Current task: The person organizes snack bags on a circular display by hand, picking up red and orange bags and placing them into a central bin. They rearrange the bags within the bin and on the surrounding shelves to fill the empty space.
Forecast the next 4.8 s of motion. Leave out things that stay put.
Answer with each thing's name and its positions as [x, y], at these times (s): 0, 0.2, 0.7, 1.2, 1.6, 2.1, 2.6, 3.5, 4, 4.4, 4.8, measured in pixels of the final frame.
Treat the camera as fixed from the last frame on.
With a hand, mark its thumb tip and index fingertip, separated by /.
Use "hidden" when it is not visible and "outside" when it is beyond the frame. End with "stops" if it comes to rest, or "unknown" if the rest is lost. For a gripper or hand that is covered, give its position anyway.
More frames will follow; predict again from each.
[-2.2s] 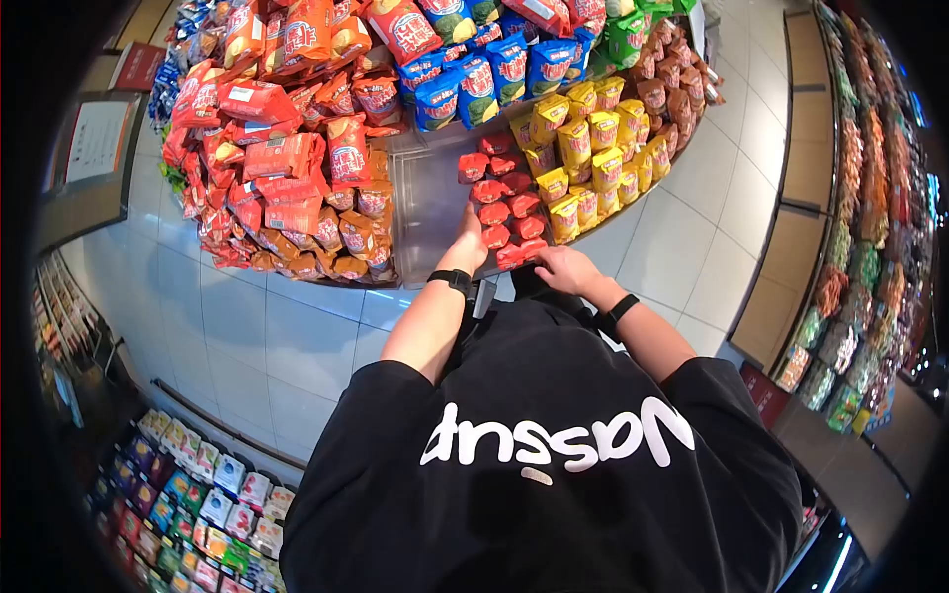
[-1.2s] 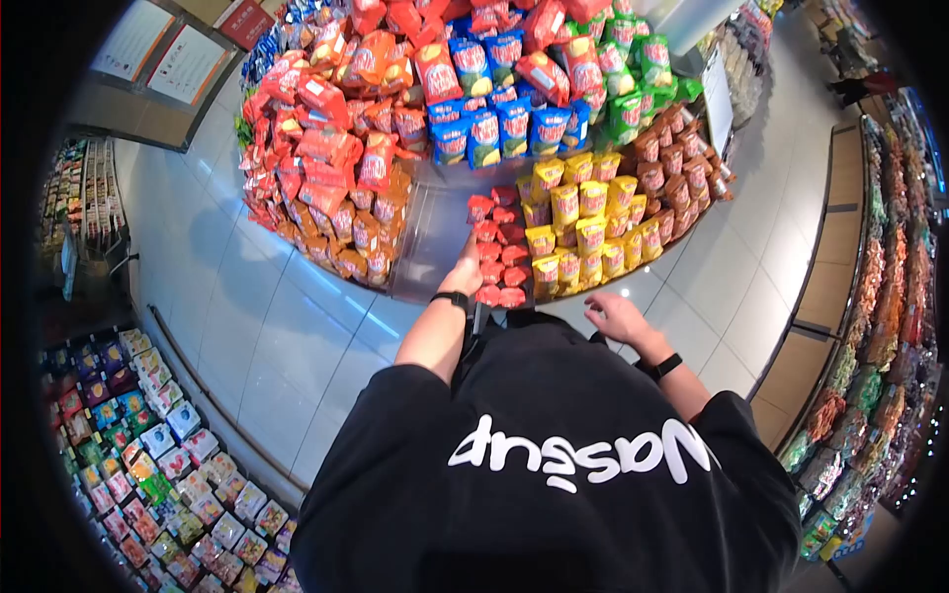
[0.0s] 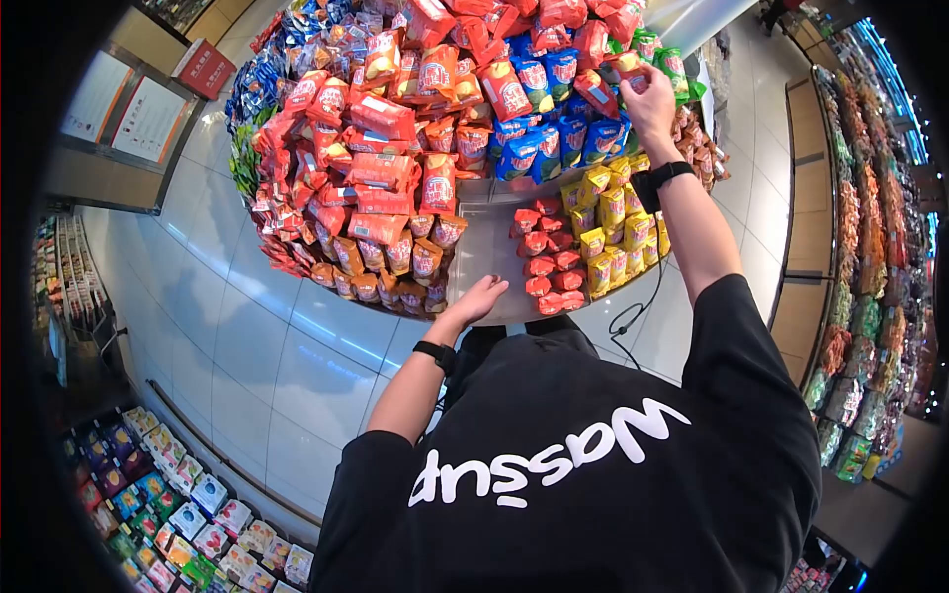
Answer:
red chip bag: [627, 68] [665, 89] [572, 238] [503, 213] [523, 211] stops
left hand: [506, 281]/[500, 277] [523, 253]/[508, 248] [526, 229]/[521, 223] [528, 243]/[516, 219] [516, 222]/[510, 220] [522, 219]/[513, 217] [520, 260]/[524, 266] [522, 270]/[516, 277] [491, 295]/[495, 292] [426, 311]/[436, 300] [432, 290]/[443, 282]
right hand: [622, 79]/[642, 66] [655, 100]/[676, 90] [577, 242]/[579, 221] [510, 228]/[499, 213] [530, 245]/[514, 217] [580, 294]/[571, 268] [611, 294]/[601, 271] [645, 294]/[638, 275] [617, 149]/[628, 127] [594, 105]/[606, 84] [598, 105]/[610, 77]

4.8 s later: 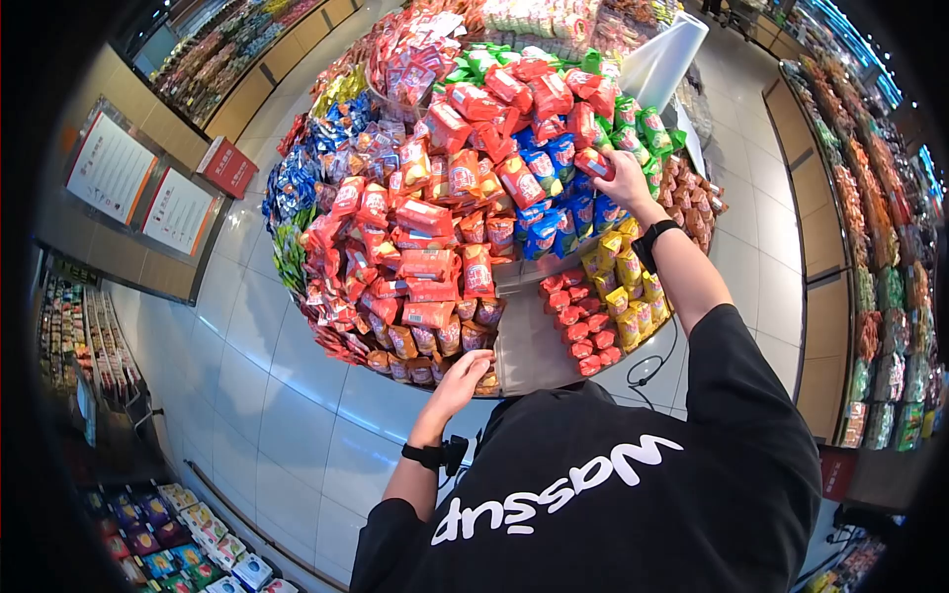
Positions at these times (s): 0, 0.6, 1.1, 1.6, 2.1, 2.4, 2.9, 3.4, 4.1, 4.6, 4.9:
red chip bag: [593, 163] [609, 184] [503, 312] [457, 343] [470, 348] [522, 356] [551, 371] [571, 368] [538, 377] stops
red chip bag: [520, 181] [520, 181] [520, 181] [519, 178] [553, 268] [570, 343] [565, 371] [591, 362] [565, 370] hidden hidden
left hand: [485, 361]/[493, 354] [512, 331]/[524, 332] [477, 319]/[499, 308] [437, 353]/[451, 335] [467, 358]/[468, 335] [528, 360]/[517, 338] [553, 386]/[543, 364] [558, 369]/[546, 362] [526, 376]/[527, 370] [414, 391]/[421, 378] [410, 393]/[415, 380]
right hand: [598, 178]/[602, 152] [605, 206]/[614, 179] [525, 257]/[524, 231] [509, 189]/[545, 182] [557, 289]/[569, 265] [576, 343]/[577, 322] [570, 378]/[562, 367] [601, 355]/[594, 339] [578, 349]/[578, 332] [472, 275]/[489, 267] [475, 274]/[499, 264]

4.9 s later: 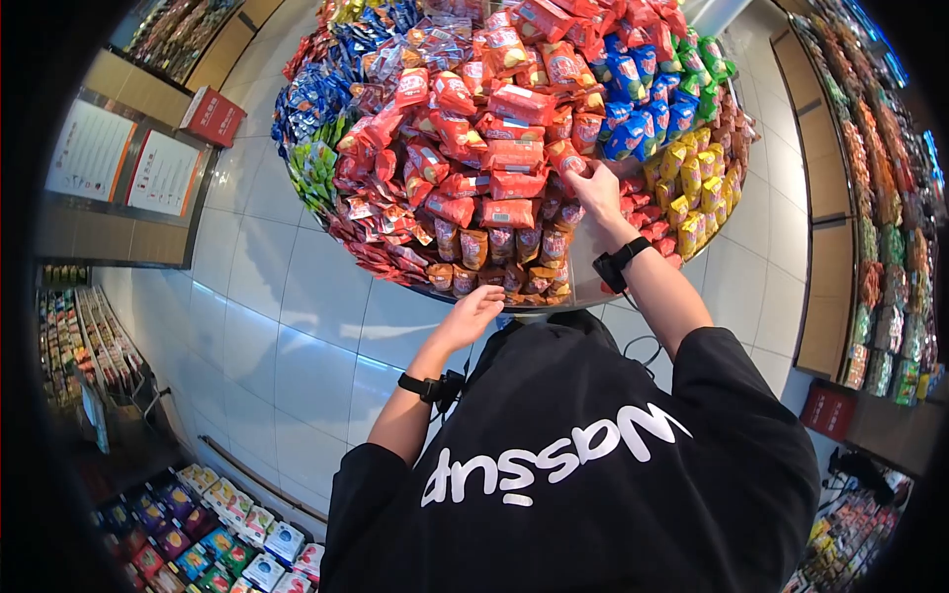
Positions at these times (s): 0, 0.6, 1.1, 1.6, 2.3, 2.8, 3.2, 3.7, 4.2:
red chip bag: [566, 163] [607, 266] [596, 288] stops
red chip bag: [517, 184] [517, 184] [517, 184] [517, 184] [517, 184] [513, 186] [516, 188] [519, 201] [522, 216]
left hand: [501, 303]/[501, 290] [508, 265]/[509, 259] [494, 287]/[495, 282] [496, 290]/[496, 284] [491, 290]/[492, 282] [523, 260]/[515, 226] [526, 261]/[516, 226] [522, 259]/[506, 229] [517, 253]/[509, 237]
right hand: [567, 169]/[584, 162] [613, 279]/[617, 257] [606, 296]/[596, 281] [596, 302]/[599, 280] [577, 205]/[586, 194] [528, 188]/[546, 173] [526, 192]/[541, 181] [530, 217]/[543, 194] [536, 239]/[542, 220]

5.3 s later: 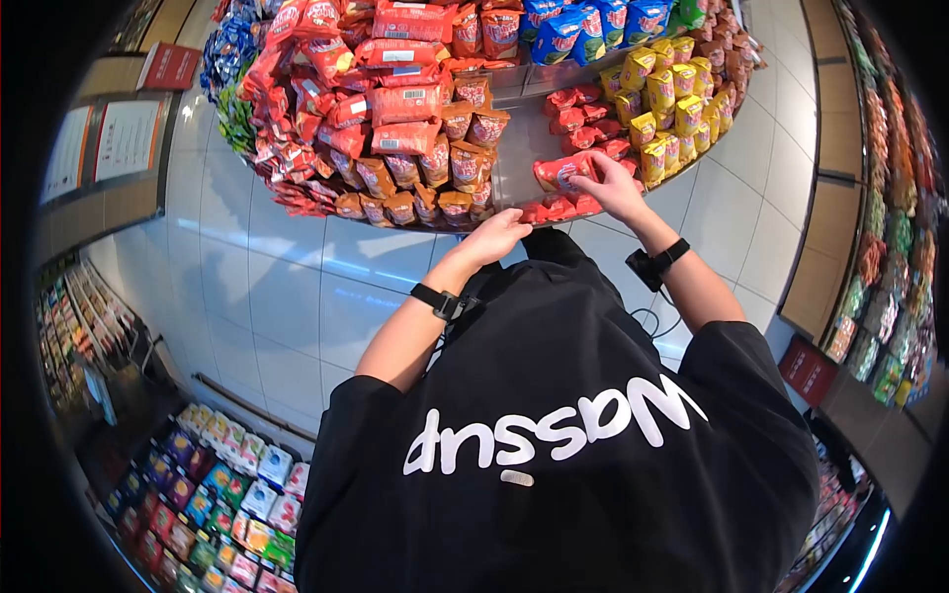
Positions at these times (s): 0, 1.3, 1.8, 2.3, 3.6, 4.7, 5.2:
red chip bag: [534, 215] [513, 212] [535, 205] [536, 208] [516, 207] [514, 216] [543, 213]
red chip bag: [565, 172] [538, 211] [555, 199] [553, 204] [547, 197] [550, 210] [552, 211]
left hand: [529, 226]/[521, 212] [541, 234]/[527, 211] [540, 220]/[527, 198] [548, 219]/[530, 204] [538, 215]/[533, 199] [554, 224]/[543, 205] [556, 228]/[539, 203]
right hand: [571, 180]/[574, 161] [529, 202]/[534, 201] [560, 213]/[558, 186] [554, 217]/[558, 197] [559, 206]/[555, 180] [558, 213]/[561, 207] [574, 177]/[570, 170]

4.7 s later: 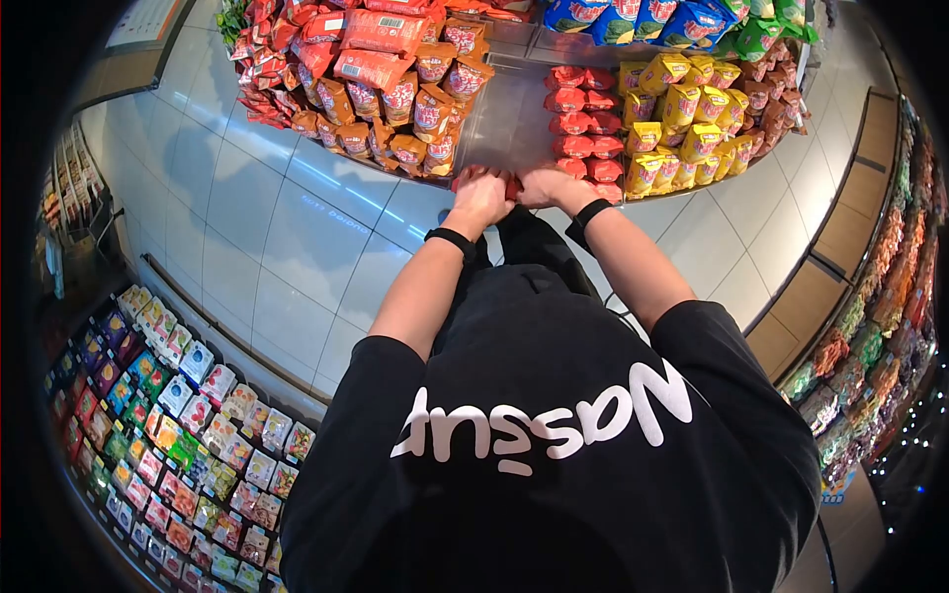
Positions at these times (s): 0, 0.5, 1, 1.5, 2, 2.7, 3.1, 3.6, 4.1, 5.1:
red chip bag: [472, 179] [503, 186] [478, 183] stops
red chip bag: hidden hidden outside outside outside [443, 74] [536, 145] [536, 165] [534, 135] [534, 135]
left hand: [510, 202]/[506, 178] [510, 207]/[503, 174] [508, 209]/[509, 166] [327, 196]/[332, 167] [273, 191]/[281, 164] [283, 157]/[298, 126] [324, 176]/[336, 151] [376, 226]/[380, 200] [356, 220]/[360, 195] [270, 162]/[277, 137]
right hand: [519, 192]/[526, 186] [547, 160]/[546, 152] [536, 228]/[535, 214] [452, 40]/[461, 9] outside [463, 72]/[423, 60] [547, 146]/[554, 145] [530, 169]/[536, 165] [552, 125]/[558, 121] [375, 3]/outside

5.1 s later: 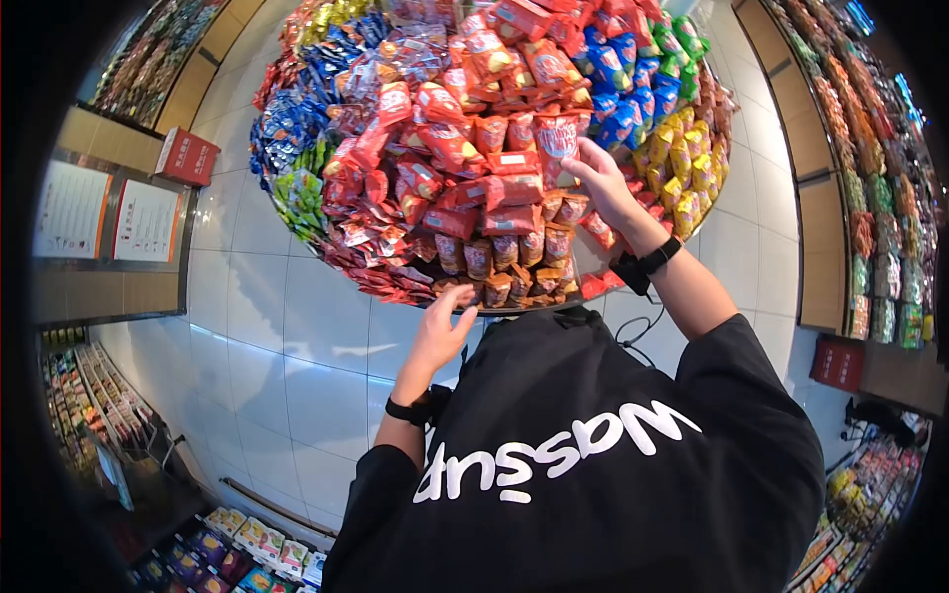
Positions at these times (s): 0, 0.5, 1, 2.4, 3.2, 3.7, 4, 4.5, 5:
red chip bag: [598, 230] [598, 230] [602, 243] [628, 250] [625, 248] [630, 248] [619, 258] [608, 259] [610, 257]
red chip bag: [558, 147] [590, 292] [603, 273] [613, 261] [614, 259] [610, 259] [607, 265] [589, 267] [589, 267]
left hand: [474, 310]/[469, 289] [589, 289]/[579, 267] [616, 278]/[600, 258] [615, 272]/[605, 251] [619, 269]/[603, 250] [615, 270]/[601, 251] [621, 281]/[606, 260] [496, 222]/[493, 207] [467, 160]/[429, 158]
right hand: [563, 162]/[555, 146] [612, 282]/[598, 273] [592, 227]/[587, 223] [638, 255]/[628, 247] [638, 255]/[626, 247] [645, 251]/[637, 238] [622, 265]/[611, 250] [610, 266]/[604, 250] [611, 268]/[603, 252]

